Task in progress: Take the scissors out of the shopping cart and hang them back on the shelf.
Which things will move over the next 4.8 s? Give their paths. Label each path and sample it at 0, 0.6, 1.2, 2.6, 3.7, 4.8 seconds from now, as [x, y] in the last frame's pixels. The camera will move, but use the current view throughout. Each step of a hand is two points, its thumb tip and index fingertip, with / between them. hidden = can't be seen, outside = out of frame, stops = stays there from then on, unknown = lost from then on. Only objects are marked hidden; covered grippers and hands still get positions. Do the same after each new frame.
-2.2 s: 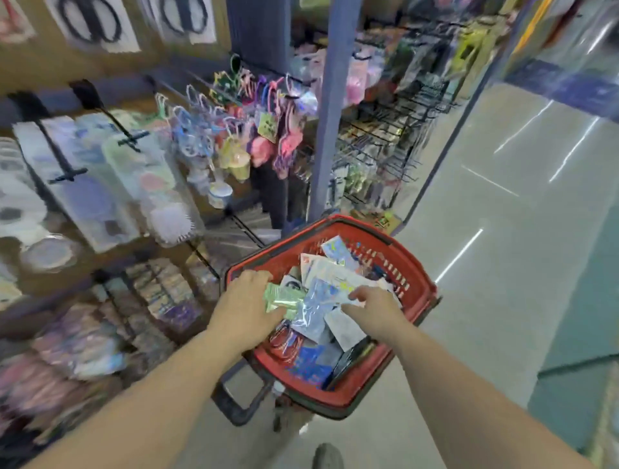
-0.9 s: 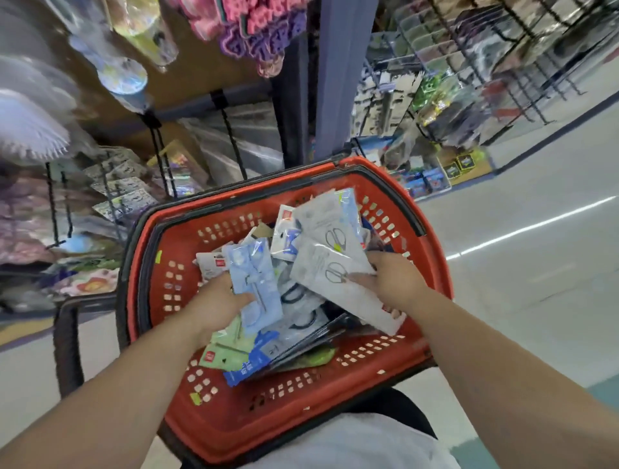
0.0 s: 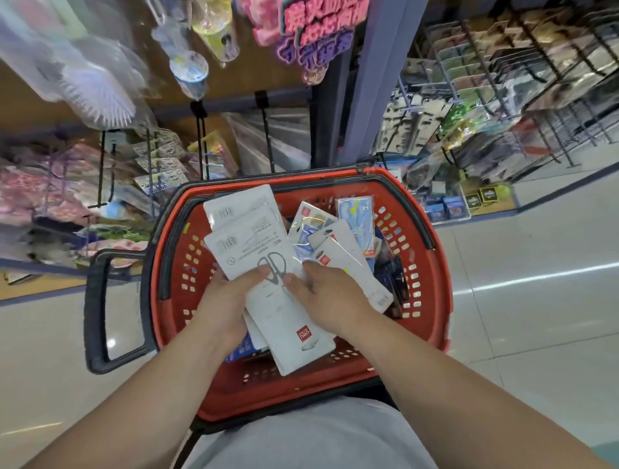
black scissors on gold, white and red card: [230, 287] [230, 287] [230, 287] [230, 287] [230, 287] [304, 218]
light blue children's scissors pack: [356, 223] [356, 223] [356, 223] [342, 234] [218, 269] [137, 271]
large red-handled scissors pack: [310, 228] [310, 228] [310, 228] [325, 235] [230, 277] [162, 283]
small red-handled scissors pack: [350, 263] [334, 264] [268, 263] [251, 278] hidden hidden
red-handled scissors pack with white back: [271, 295] [235, 293] hidden hidden hidden hidden
stack of scissors packs: [256, 266] [218, 275] [265, 279] [245, 283] [219, 286] [155, 302]
left hand: [271, 272]/[268, 253] [233, 272]/[220, 255] [257, 242]/[267, 241] [263, 268]/[245, 250] [215, 270]/[219, 249] [122, 268]/[146, 243]
right hand: [284, 273]/[304, 293] [342, 275]/[352, 262] [279, 255]/[279, 243] [338, 228]/[332, 212] [275, 211]/[266, 213] [313, 194]/[317, 193]

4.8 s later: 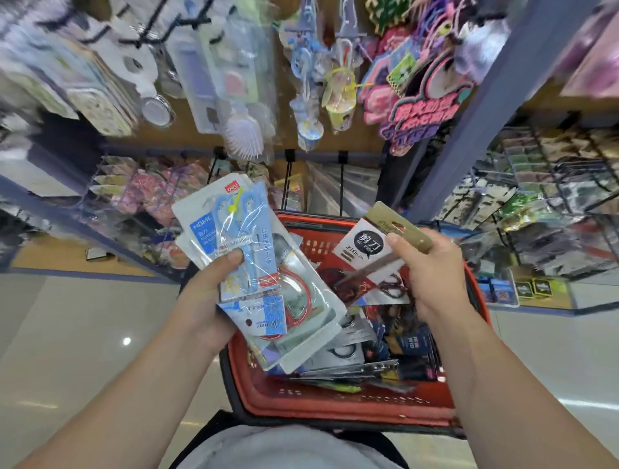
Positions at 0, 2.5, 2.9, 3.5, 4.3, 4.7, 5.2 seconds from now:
black scissors on gold, white and red card: [375, 253] hidden outside stops
light blue children's scissors pack: [250, 261] hidden hidden outside outside outside outside
large red-handled scissors pack: [261, 276] hidden hidden outside outside outside outside
stack of scissors packs: [253, 288] hidden hidden outside outside outside outside

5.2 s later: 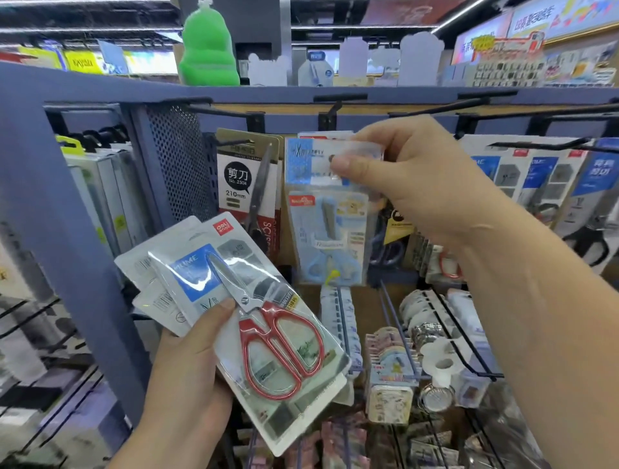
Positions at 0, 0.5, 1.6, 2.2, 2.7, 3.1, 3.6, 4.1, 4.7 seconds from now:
light blue children's scissors pack: [330, 213] [336, 213] [319, 189] [324, 189] stops
large red-handled scissors pack: [250, 322] [255, 321] [259, 320] [295, 330] [342, 342] [436, 356] [533, 324] [593, 277] [560, 239]
blue-gray-handled scissors pack: hidden hidden hidden hidden [299, 404] [386, 441] [473, 404] [470, 379] [437, 370]
red-handled scissors pack with white back: hidden hidden hidden [216, 301] [233, 324] [309, 333] [386, 329] [387, 317] [350, 312]
stack of scissors packs: [222, 319] [230, 313] [228, 314] [263, 328] [265, 358] [345, 367] [425, 353] [435, 346] [403, 335]
left hand: [236, 304]/[223, 275] [237, 303]/[228, 273] [240, 304]/[235, 274] [274, 304]/[274, 281] [282, 336]/[281, 309] [374, 369]/[372, 338] [451, 344]/[433, 312] [445, 328]/[434, 304] [410, 317]/[395, 286]
right hand: [331, 161]/[333, 169] [338, 124]/[339, 157] [328, 143]/[335, 177] [289, 336]/[300, 280] [336, 342]/[367, 310] [423, 359]/[459, 327] [540, 326]/[536, 294] [611, 282]/[605, 262] [572, 247]/[577, 230]

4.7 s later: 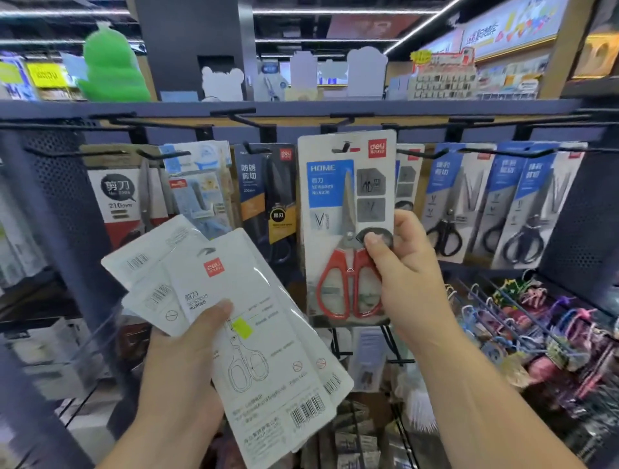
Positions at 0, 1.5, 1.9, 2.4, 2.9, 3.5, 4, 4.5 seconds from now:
large red-handled scissors pack: [348, 228] [332, 202] stops
blue-gray-handled scissors pack: [251, 348] [324, 316] [327, 316] [346, 286] [329, 320] [323, 306] [415, 302] [593, 269]
small red-handled scissors pack: hidden hidden hidden [316, 347] [308, 360] [268, 353] [344, 354] [433, 355]
red-handled scissors pack with white back: [164, 300] [241, 312] [236, 306] [235, 298] [227, 300] [183, 303] [268, 289] [358, 268]
stack of scissors packs: [222, 319] [269, 326] [267, 323] [266, 315] [259, 313] [220, 317] [301, 307] [386, 290]
left hand: [228, 303]/[221, 276] [294, 309]/[282, 285] [289, 313]/[273, 294] [288, 308]/[269, 291] [284, 306]/[268, 284] [241, 312]/[219, 288] [319, 305]/[304, 282] [408, 295]/[393, 265]
right hand: [367, 235]/[363, 221] [331, 317]/[342, 304] [336, 323]/[344, 308] [356, 321]/[347, 293] [334, 330]/[366, 275] [334, 309]/[330, 300] [432, 303]/[420, 293] [604, 277]/[593, 272]

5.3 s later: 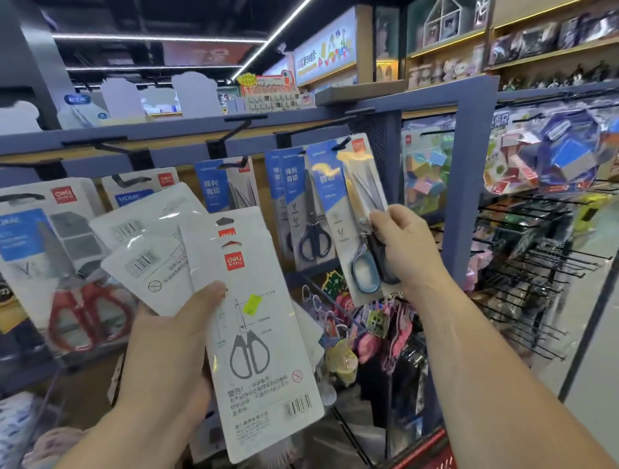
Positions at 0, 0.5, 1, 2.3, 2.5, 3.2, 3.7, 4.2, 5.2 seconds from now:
blue-gray-handled scissors pack: [355, 220] [314, 209] [304, 205] stops
small red-handled scissors pack: hidden hidden [243, 377] [239, 351] [165, 386] [208, 322] [138, 258] [167, 242] [56, 251]
small red-handled scissors pack: hidden hidden hidden [131, 416] [131, 421] [85, 417] [25, 413] [5, 412] [149, 361]
red-handled scissors pack with white back: hidden hidden [147, 305] [39, 405] [43, 396] outside outside outside [67, 425]
stack of scissors packs: hidden hidden [192, 321] [87, 414] [91, 413] [31, 415] outside outside [45, 410]
right hand: [374, 212]/[387, 230] [328, 206]/[332, 225] [225, 372]/[249, 309] [241, 330]/[244, 323] [166, 371]/[185, 385] [218, 325]/[226, 318] [151, 256]/[158, 261] [172, 236]/[185, 243] [170, 368]/[175, 338]

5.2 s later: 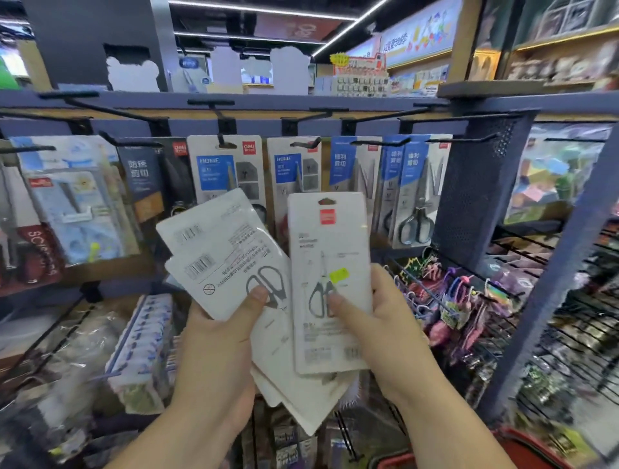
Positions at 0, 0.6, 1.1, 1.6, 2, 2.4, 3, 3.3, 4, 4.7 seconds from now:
small red-handled scissors pack: [331, 282] [305, 278] [302, 262] [326, 217] [324, 210] [310, 204] [289, 190] stops
red-handled scissors pack with white back: [256, 314] [275, 317] [241, 317] [224, 314] [228, 304] [210, 305] [215, 298] [258, 285] [332, 242] [276, 282]
stack of scissors packs: [244, 300] [256, 297] [221, 298] [209, 290] [213, 285] [196, 282] [197, 281] [222, 306] [232, 308] [235, 331]
left hand: [260, 288]/[247, 265] [271, 285]/[260, 261] [239, 283]/[223, 256] [222, 275]/[212, 252] [227, 273]/[219, 249] [207, 271]/[201, 251] [205, 269]/[203, 246] [235, 282]/[229, 254] [234, 293]/[222, 273] [230, 289]/[220, 270]
right hand: [328, 294]/[335, 273] [326, 292]/[315, 274] [313, 270]/[328, 267] [331, 223]/[340, 228] [329, 210]/[335, 220] [315, 206]/[322, 210] [242, 289]/[262, 242] [251, 320]/[271, 280] [360, 270]/[341, 256] [339, 310]/[333, 247]

